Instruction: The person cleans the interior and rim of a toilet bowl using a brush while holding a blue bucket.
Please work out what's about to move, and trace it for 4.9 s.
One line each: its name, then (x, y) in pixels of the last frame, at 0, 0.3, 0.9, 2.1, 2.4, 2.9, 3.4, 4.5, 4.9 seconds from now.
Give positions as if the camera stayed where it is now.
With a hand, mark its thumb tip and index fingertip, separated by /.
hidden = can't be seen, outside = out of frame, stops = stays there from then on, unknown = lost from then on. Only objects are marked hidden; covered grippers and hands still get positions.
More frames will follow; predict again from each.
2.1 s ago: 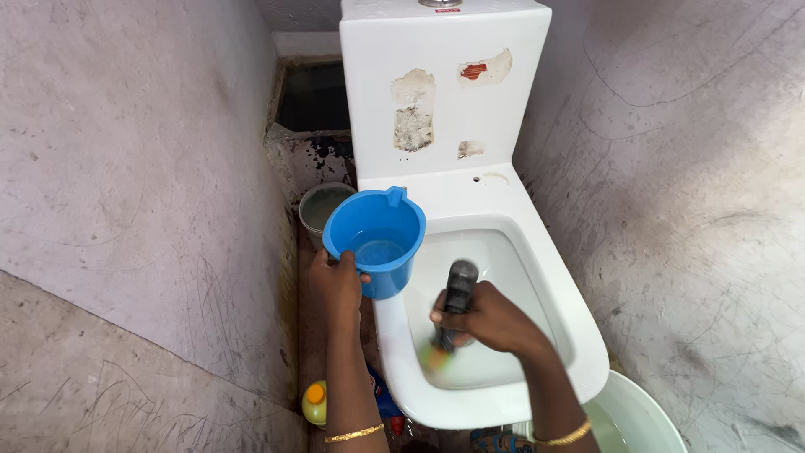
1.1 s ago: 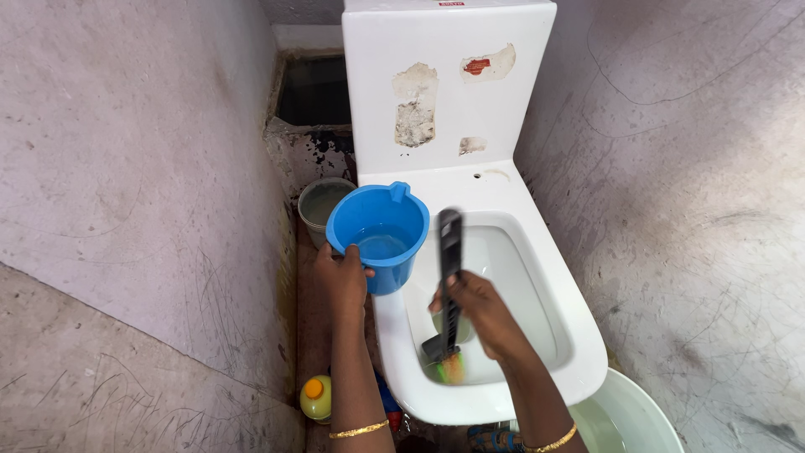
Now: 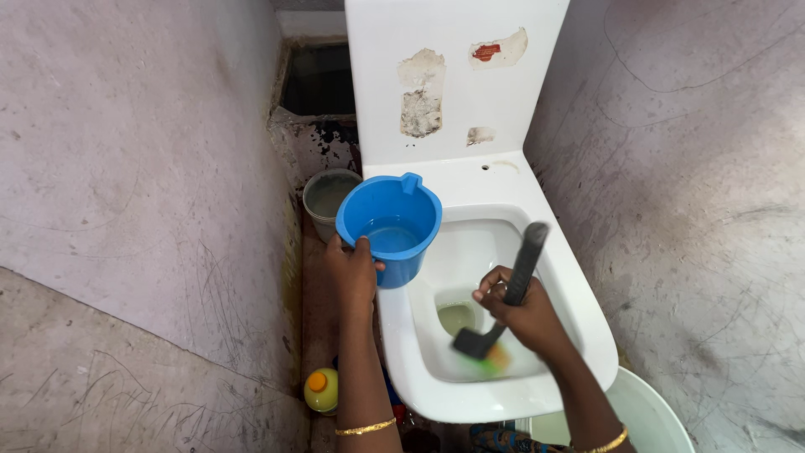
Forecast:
black toilet brush with green and orange bristles: (507, 305) (524, 289) (533, 267) (541, 267) (508, 291) (534, 304) (554, 299) (528, 303) (520, 287)
right hand: (472, 290)/(483, 288) (496, 298)/(499, 282) (515, 268)/(525, 272) (524, 268)/(532, 274) (490, 283)/(502, 295) (514, 293)/(525, 302) (530, 299)/(543, 307) (507, 301)/(526, 308) (504, 288)/(516, 276)

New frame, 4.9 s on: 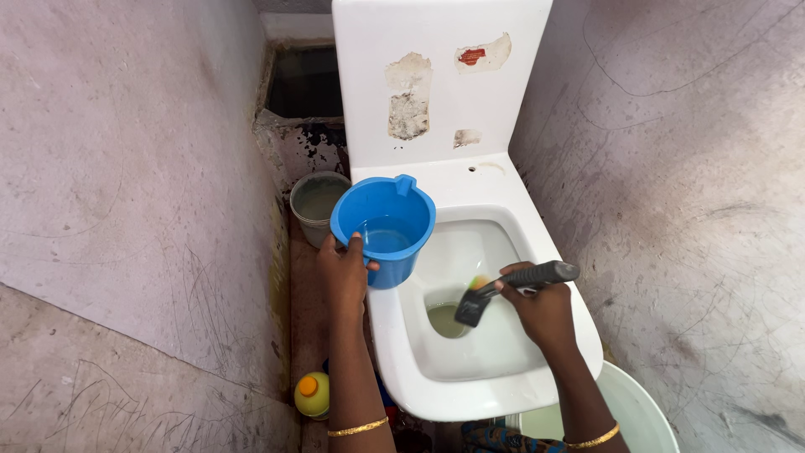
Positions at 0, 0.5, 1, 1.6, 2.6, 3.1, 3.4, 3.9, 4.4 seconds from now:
black toilet brush with green and orange bristles: (509, 284) (474, 297) (433, 298) (457, 307) (480, 289) (500, 276) (479, 289) (467, 288) (477, 285)
right hand: (494, 285)/(505, 273) (463, 283)/(484, 290) (413, 304)/(432, 301) (442, 302)/(457, 304) (478, 284)/(485, 267) (509, 253)/(526, 252) (485, 275)/(499, 269) (467, 272)/(488, 254) (477, 271)/(501, 266)

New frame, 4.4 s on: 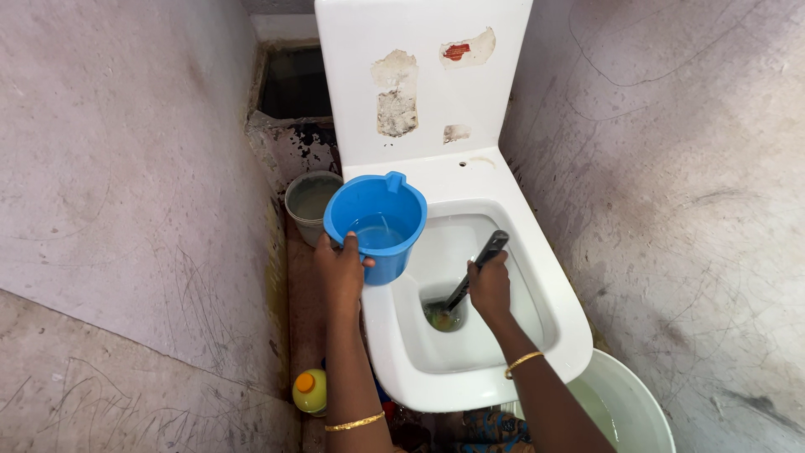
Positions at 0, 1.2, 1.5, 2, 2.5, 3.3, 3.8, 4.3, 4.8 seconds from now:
black toilet brush with green and orange bristles: (469, 278) (477, 279) (496, 251) (462, 276) (457, 260) (482, 276) (511, 304) (515, 285) (505, 271)
right hand: (469, 265)/(493, 259) (476, 261)/(485, 269) (504, 222)/(508, 238) (458, 254)/(466, 269) (445, 243)/(448, 251) (475, 302)/(471, 302) (483, 287)/(502, 297) (500, 282)/(523, 285) (504, 281)/(511, 276)

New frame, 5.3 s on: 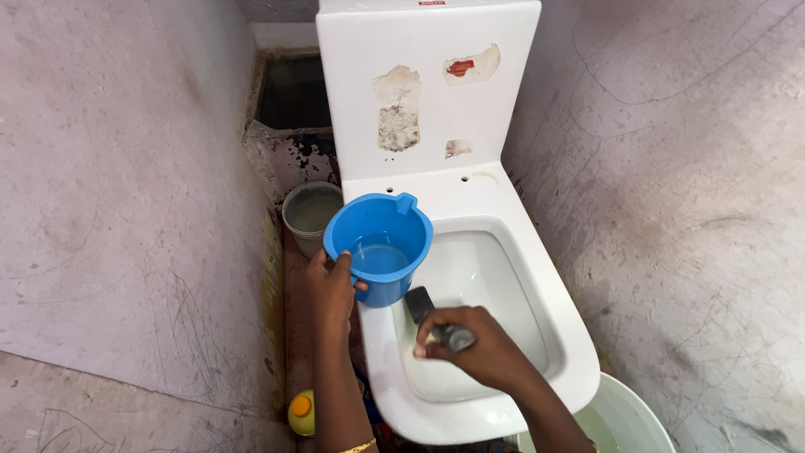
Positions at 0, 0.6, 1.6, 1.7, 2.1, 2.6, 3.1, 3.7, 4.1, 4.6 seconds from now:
black toilet brush with green and orange bristles: (439, 323) (516, 261) (515, 253) (507, 256) (511, 256) (490, 291) (562, 284) (516, 276) (527, 288) (525, 260)
right hand: (420, 353)/(426, 349) (526, 260)/(542, 252) (514, 243)/(534, 233) (511, 245)/(533, 237) (518, 243)/(540, 232) (498, 262)/(504, 265) (580, 260)/(592, 266) (518, 264)/(532, 251) (541, 267)/(539, 270) (527, 253)/(542, 249)

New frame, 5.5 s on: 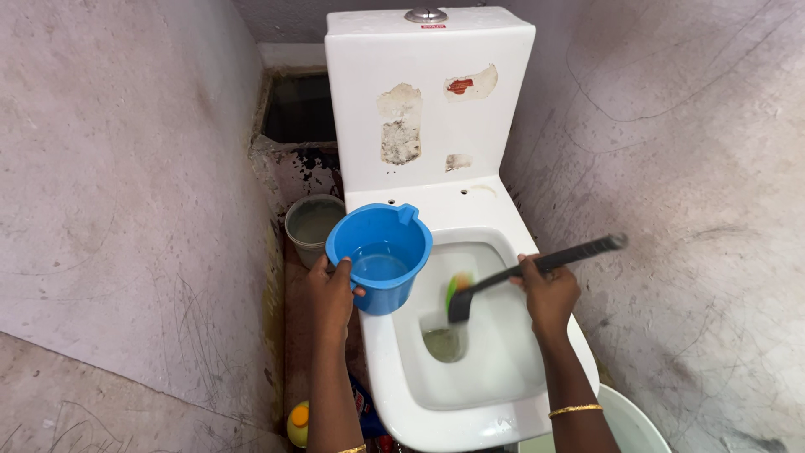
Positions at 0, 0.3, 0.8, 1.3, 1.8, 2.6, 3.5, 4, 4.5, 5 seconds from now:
black toilet brush with green and orange bristles: (531, 267) (498, 262) (466, 269) (459, 268) (476, 266) (431, 306) (420, 399) (469, 272) (565, 256) (571, 256)
right hand: (519, 260)/(522, 261) (481, 259)/(487, 253) (439, 271)/(444, 261) (436, 268)/(440, 258) (463, 259)/(469, 262) (408, 310)/(417, 316) (395, 407)/(406, 400) (447, 266)/(447, 267) (533, 249)/(540, 246) (545, 246)/(552, 246)

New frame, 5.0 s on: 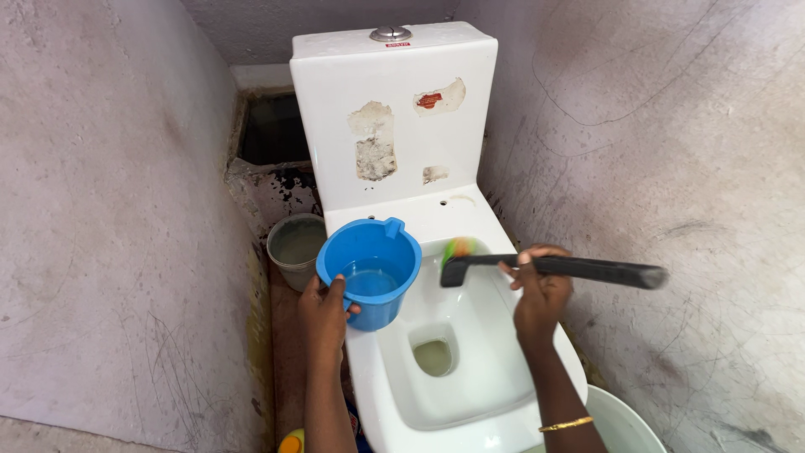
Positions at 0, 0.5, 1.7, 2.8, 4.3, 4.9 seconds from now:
black toilet brush with green and orange bristles: (550, 266) (565, 264) (517, 285) (499, 285) (452, 325) (436, 336)
right hand: (524, 257)/(530, 256) (536, 258)/(541, 258) (508, 270)/(521, 263) (494, 278)/(511, 267) (456, 320)/(445, 305) (430, 331)/(424, 321)

